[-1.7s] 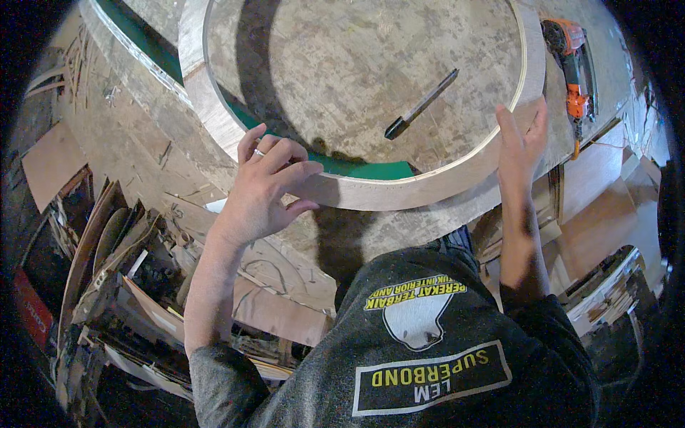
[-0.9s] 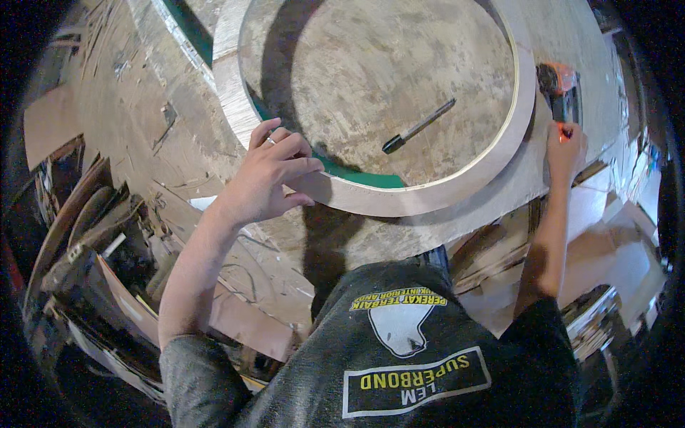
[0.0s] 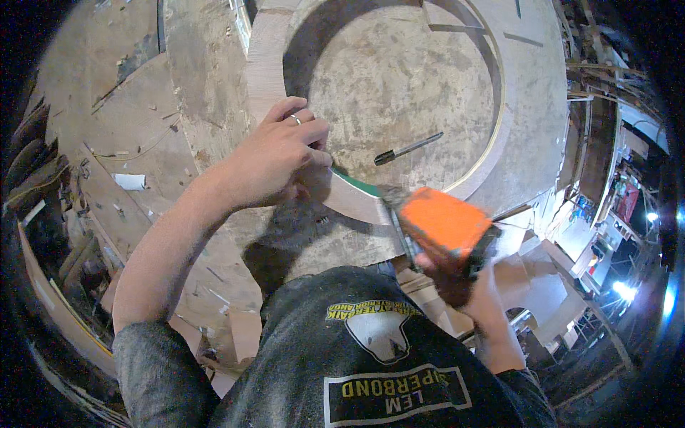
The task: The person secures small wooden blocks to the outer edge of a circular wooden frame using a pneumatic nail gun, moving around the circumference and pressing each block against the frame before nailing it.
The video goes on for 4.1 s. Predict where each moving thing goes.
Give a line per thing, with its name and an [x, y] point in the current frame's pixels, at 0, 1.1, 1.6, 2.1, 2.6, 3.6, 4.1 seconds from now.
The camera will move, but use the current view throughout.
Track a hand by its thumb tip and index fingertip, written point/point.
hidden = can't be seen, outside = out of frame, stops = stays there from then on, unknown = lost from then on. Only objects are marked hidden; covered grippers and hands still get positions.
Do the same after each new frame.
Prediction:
orange pneumatic nail gun: [441, 230] [404, 222] [397, 214] [394, 215] [393, 218] [531, 166] [531, 166]
circular plywood ring frame: [383, 102] [378, 105] [380, 104] [379, 104] [377, 106] [390, 89] [384, 96]
long curved green-faced strip: [340, 175] [345, 178] hidden hidden hidden [268, 86] [270, 105]
left hand: [298, 187]/[321, 166] [313, 171]/[323, 163] [309, 172]/[322, 164] [312, 168]/[322, 164] [304, 170]/[319, 165] [286, 194]/[308, 159] [301, 211]/[324, 181]
right hand: [422, 256]/[426, 237] [397, 264]/[395, 235] [401, 261]/[387, 232] [386, 264]/[386, 232] [389, 265]/[394, 231] [477, 146]/[495, 142] [461, 138]/[488, 133]

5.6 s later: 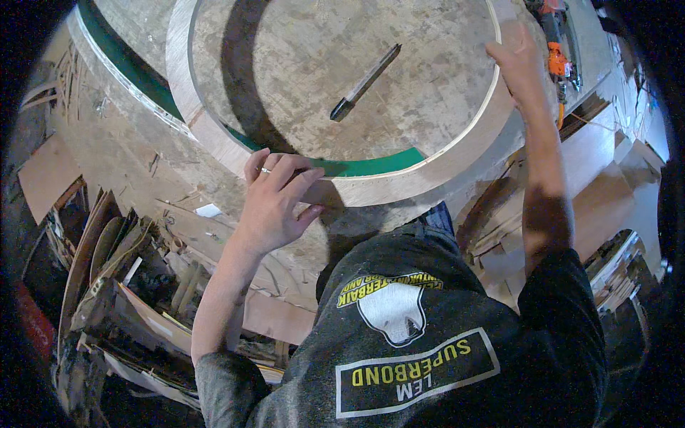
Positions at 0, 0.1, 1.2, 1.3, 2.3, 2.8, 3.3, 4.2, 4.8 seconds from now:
orange pneumatic nail gun: [557, 37] [557, 37] [546, 24] [548, 18] [401, 223] [397, 222] [394, 224] [580, 95] [547, 25]
circular plywood ring frame: [342, 62] [342, 63] [348, 56] [345, 53] [325, 76] [325, 78] [327, 78] [330, 75] [345, 64]
long curved green-faced strip: [242, 141] [242, 142] [245, 146] [242, 145] [343, 170] [344, 170] [346, 169] [340, 170] [247, 144]
left hand: [315, 212]/[321, 175] [314, 211]/[319, 174] [313, 208]/[322, 175] [311, 211]/[319, 178] [312, 194]/[326, 174] [314, 195]/[327, 173] [314, 194]/[328, 174] [321, 206]/[327, 172] [316, 210]/[320, 175]
right hand: [489, 42]/[510, 21] [488, 43]/[506, 22] [542, 37]/[560, 39] [539, 36]/[556, 32] [414, 253]/[408, 230] [412, 247]/[405, 223] [404, 253]/[399, 230] [574, 91]/[572, 94] [485, 40]/[512, 14]

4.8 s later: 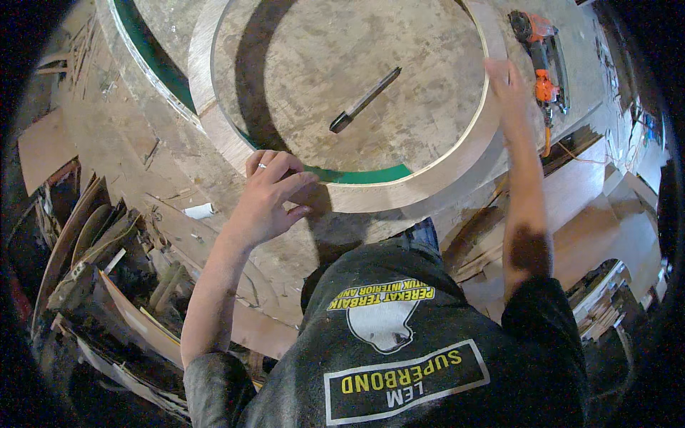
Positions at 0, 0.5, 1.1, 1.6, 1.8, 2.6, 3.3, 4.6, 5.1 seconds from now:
orange pneumatic nail gun: [541, 59] [541, 59] [541, 59] [541, 59] [541, 59] [541, 59] [538, 43] [377, 212] [369, 216]
circular plywood ring frame: [348, 80] [346, 74] [339, 81] [336, 82] [336, 81] [336, 82] [343, 72] [318, 94] [318, 95]
long curved green-faced strip: [249, 143] [239, 135] [235, 130] [235, 133] [236, 132] [237, 133] [236, 139] [327, 175] [328, 176]
left hand: [306, 214]/[313, 180] [276, 196]/[290, 162] [272, 193]/[289, 171] [292, 213]/[303, 177] [293, 212]/[305, 177] [296, 211]/[304, 182] [288, 208]/[293, 181] [298, 199]/[310, 177] [295, 197]/[311, 175]
right hand: [479, 68]/[507, 46] [476, 79]/[507, 57] [481, 76]/[509, 53] [483, 77]/[509, 52] [486, 76]/[510, 51] [518, 95]/[527, 95] [523, 54]/[539, 52] [390, 259]/[391, 234] [389, 259]/[388, 228]

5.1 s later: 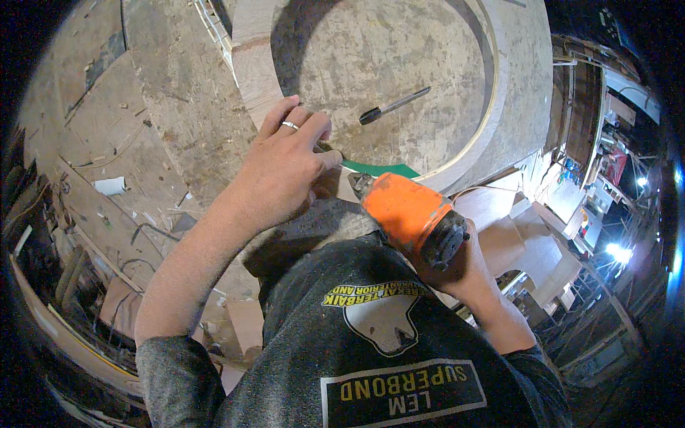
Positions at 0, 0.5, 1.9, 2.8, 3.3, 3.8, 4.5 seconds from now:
orange pneumatic nail gun: [409, 213] [406, 213] [519, 100] [519, 107] stops
circular plywood ring frame: [370, 83] [371, 83] [378, 64] [373, 62] [360, 56] [355, 54] [350, 57]
long curved green-faced strip: [351, 166] [351, 165] [253, 107] [238, 70] [223, 64] [221, 64] [225, 71]
left hand: [301, 182]/[332, 161] [306, 177]/[331, 160] [297, 201]/[316, 163] [252, 88]/[225, 70] [238, 99]/[212, 78] [250, 124]/[237, 136] [253, 151]/[248, 150]
right hand: [410, 254]/[410, 226] [407, 256]/[407, 224] [503, 95]/[514, 93] [475, 77]/[497, 69] [468, 56]/[489, 45] [468, 50]/[482, 40] [475, 56]/[495, 51]

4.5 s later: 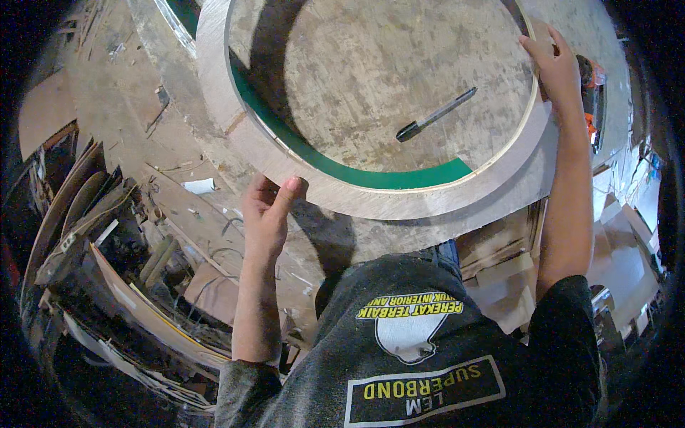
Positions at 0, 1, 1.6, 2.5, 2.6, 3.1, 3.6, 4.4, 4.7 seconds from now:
orange pneumatic nail gun: [591, 96] [591, 96] [591, 96] [618, 157] [626, 210] [489, 283] [435, 224] [434, 211] [427, 208]
circular plywood ring frame: [374, 71] [371, 84] [375, 79] [376, 80] [382, 79] [341, 74] [374, 53] stops
left hand: [293, 177]/[293, 175] [303, 180]/[294, 171] [318, 191]/[306, 178] [322, 157]/[297, 135] [332, 153]/[312, 125] [316, 143]/[296, 115] [339, 128]/[320, 98] [338, 123]/[308, 102] [339, 127]/[311, 103]
right hand: [523, 38]/[546, 28] [360, 223]/[368, 188] [508, 127]/[531, 112] [613, 149]/[620, 146] [621, 199]/[627, 192] [468, 268]/[500, 250] [402, 222]/[433, 197] [402, 214]/[425, 191] [398, 215]/[422, 194]

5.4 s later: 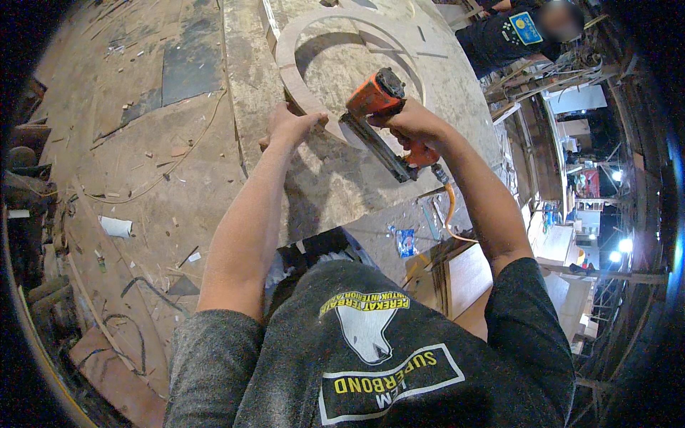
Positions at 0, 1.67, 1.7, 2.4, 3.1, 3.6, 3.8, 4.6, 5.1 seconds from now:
orange pneumatic nail gun: [384, 116] [453, 121] [454, 127] [454, 127] [454, 127] [455, 138] [444, 139] [431, 180] [382, 131]
circular plywood ring frame: [350, 75] [347, 94] [348, 95] [347, 89] [353, 87] [361, 88] [352, 87] [359, 86] [349, 68]
long curved green-faced strip: hidden [281, 86] [283, 85] [288, 80] [295, 69] [300, 72] [288, 70] [280, 19] [274, 17]
left hand: [321, 115]/[296, 108] [303, 134]/[283, 127] [304, 134]/[284, 127] [309, 138]/[281, 131] [300, 137]/[319, 119] [307, 135]/[322, 117] [295, 134]/[311, 116] [310, 119]/[326, 104] [307, 117]/[325, 106]
right hand: [369, 124]/[377, 121] [442, 129]/[452, 117] [435, 126]/[445, 112] [330, 152]/[336, 128] [331, 150]/[339, 129] [452, 145]/[460, 145] [445, 140]/[458, 136] [435, 146]/[438, 166] [361, 123]/[379, 138]

